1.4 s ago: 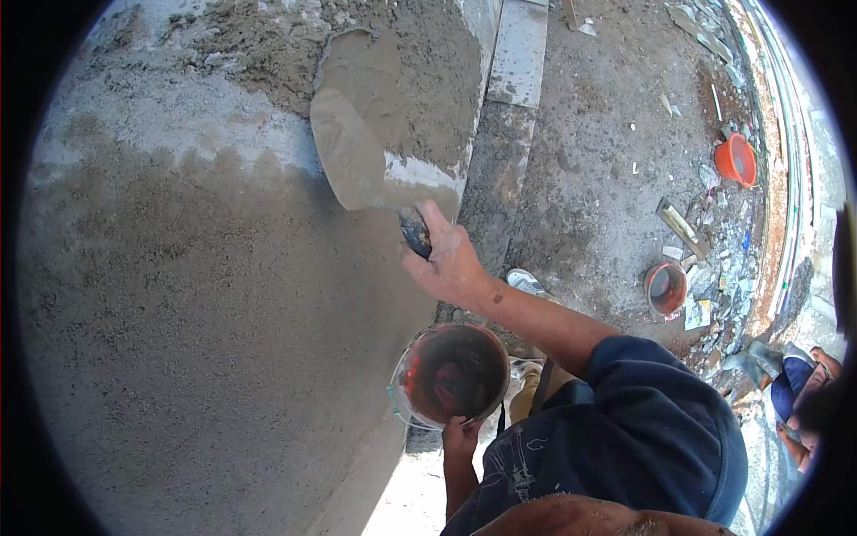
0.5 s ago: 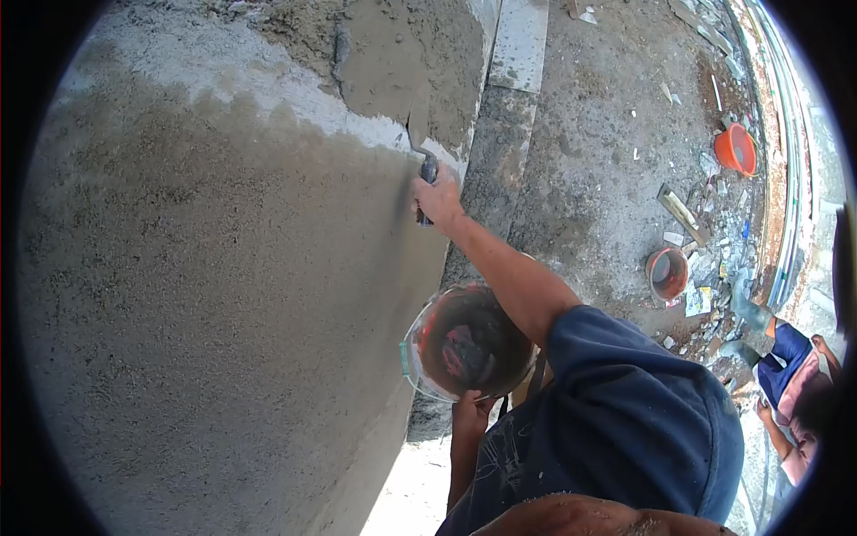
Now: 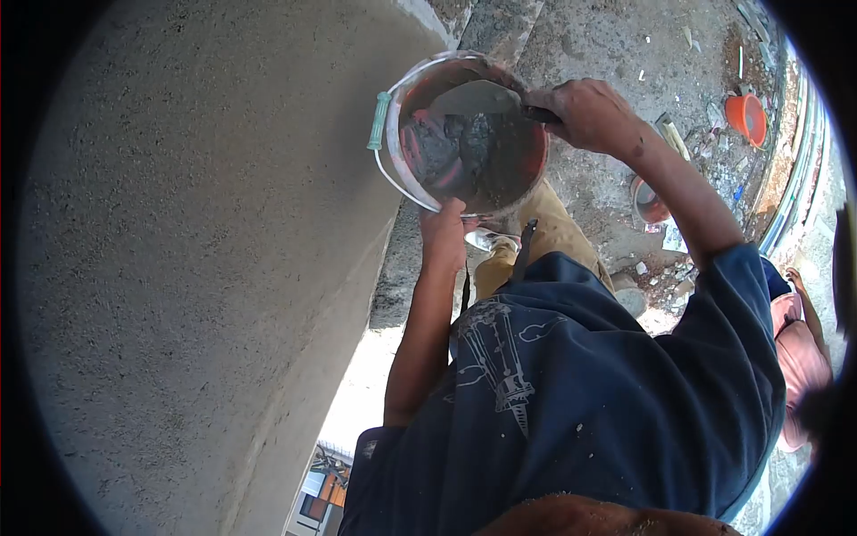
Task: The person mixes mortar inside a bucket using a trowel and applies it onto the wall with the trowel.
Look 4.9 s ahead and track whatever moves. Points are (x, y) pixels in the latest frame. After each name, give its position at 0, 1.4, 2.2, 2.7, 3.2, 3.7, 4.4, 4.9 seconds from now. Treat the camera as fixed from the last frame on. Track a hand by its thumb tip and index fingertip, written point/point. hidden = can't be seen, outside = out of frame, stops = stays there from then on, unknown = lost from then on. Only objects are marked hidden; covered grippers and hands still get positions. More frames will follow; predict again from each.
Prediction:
steel trowel with black handle: (506, 105) (630, 69) (464, 18) (436, 35) outside (386, 33) (431, 52) (447, 32)
mortar-coated red bucket with wire handle: (466, 137) (444, 214) (457, 205) (458, 201) (460, 201) (459, 211) (462, 203) (458, 186)
left hand: (458, 201)/(449, 191) (439, 273)/(429, 260) (454, 257)/(453, 249) (459, 253)/(456, 249) (462, 259)/(454, 251) (460, 263)/(455, 258) (460, 253)/(458, 247) (449, 232)/(451, 229)
right hand: (547, 125)/(531, 96) (579, 95)/(603, 79) (458, 29)/(459, 29) (429, 59)/(433, 51) (453, 15)/(457, 11) (384, 67)/(390, 54) (423, 71)/(427, 67) (439, 61)/(438, 57)

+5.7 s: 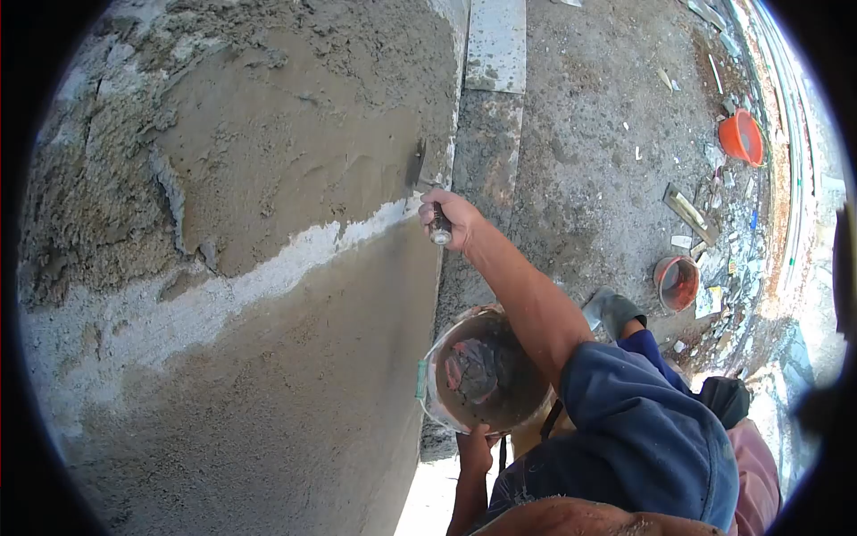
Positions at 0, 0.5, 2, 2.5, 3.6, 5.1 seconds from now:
steel trowel with black handle: (427, 186) (354, 145) (428, 158) (394, 137) (548, 494) outside
mortar-coated red bucket with wire handle: (485, 371) (489, 365) (487, 367) (487, 372) (507, 459) outside
left hand: (486, 427)/(484, 422) (488, 431)/(479, 418) (487, 426)/(484, 417) (487, 431)/(486, 420) (502, 497)/(494, 483) outside
right hand: (420, 199)/(426, 199) (375, 195)/(381, 174) (413, 164)/(419, 167) (390, 180)/(396, 171) (587, 497)/(575, 479) outside/(566, 535)

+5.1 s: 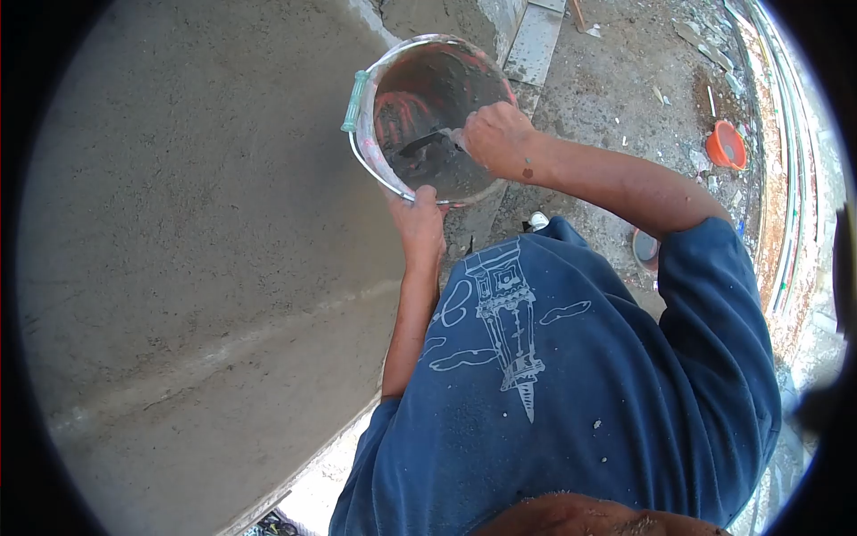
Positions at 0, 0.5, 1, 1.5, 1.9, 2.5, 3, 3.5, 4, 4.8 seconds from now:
steel trowel with black handle: (439, 142) (483, 118) (476, 159) outside outside (410, 0) (404, 51) (401, 57) (411, 47) (405, 37)
mortar-coated red bucket with wire handle: (437, 121) (455, 111) (466, 130) (417, 265) (408, 314) (426, 307) (420, 303) (422, 284) stops
left hand: (430, 187)/(404, 168) (433, 186)/(388, 142) (447, 182)/(430, 170) (421, 306)/(427, 306) (420, 350)/(430, 354) (439, 350)/(455, 351) (433, 351)/(445, 350) (430, 331)/(446, 334) stops
right hand: (483, 141)/(477, 133) (514, 124)/(518, 121) (500, 176)/(485, 173) (495, 18)/(501, 3) (371, 1)/outside (413, 8)/(408, 13) (403, 61)/(403, 70) (401, 66)/(407, 75) (405, 55)/(409, 62) (412, 57)/(423, 56)

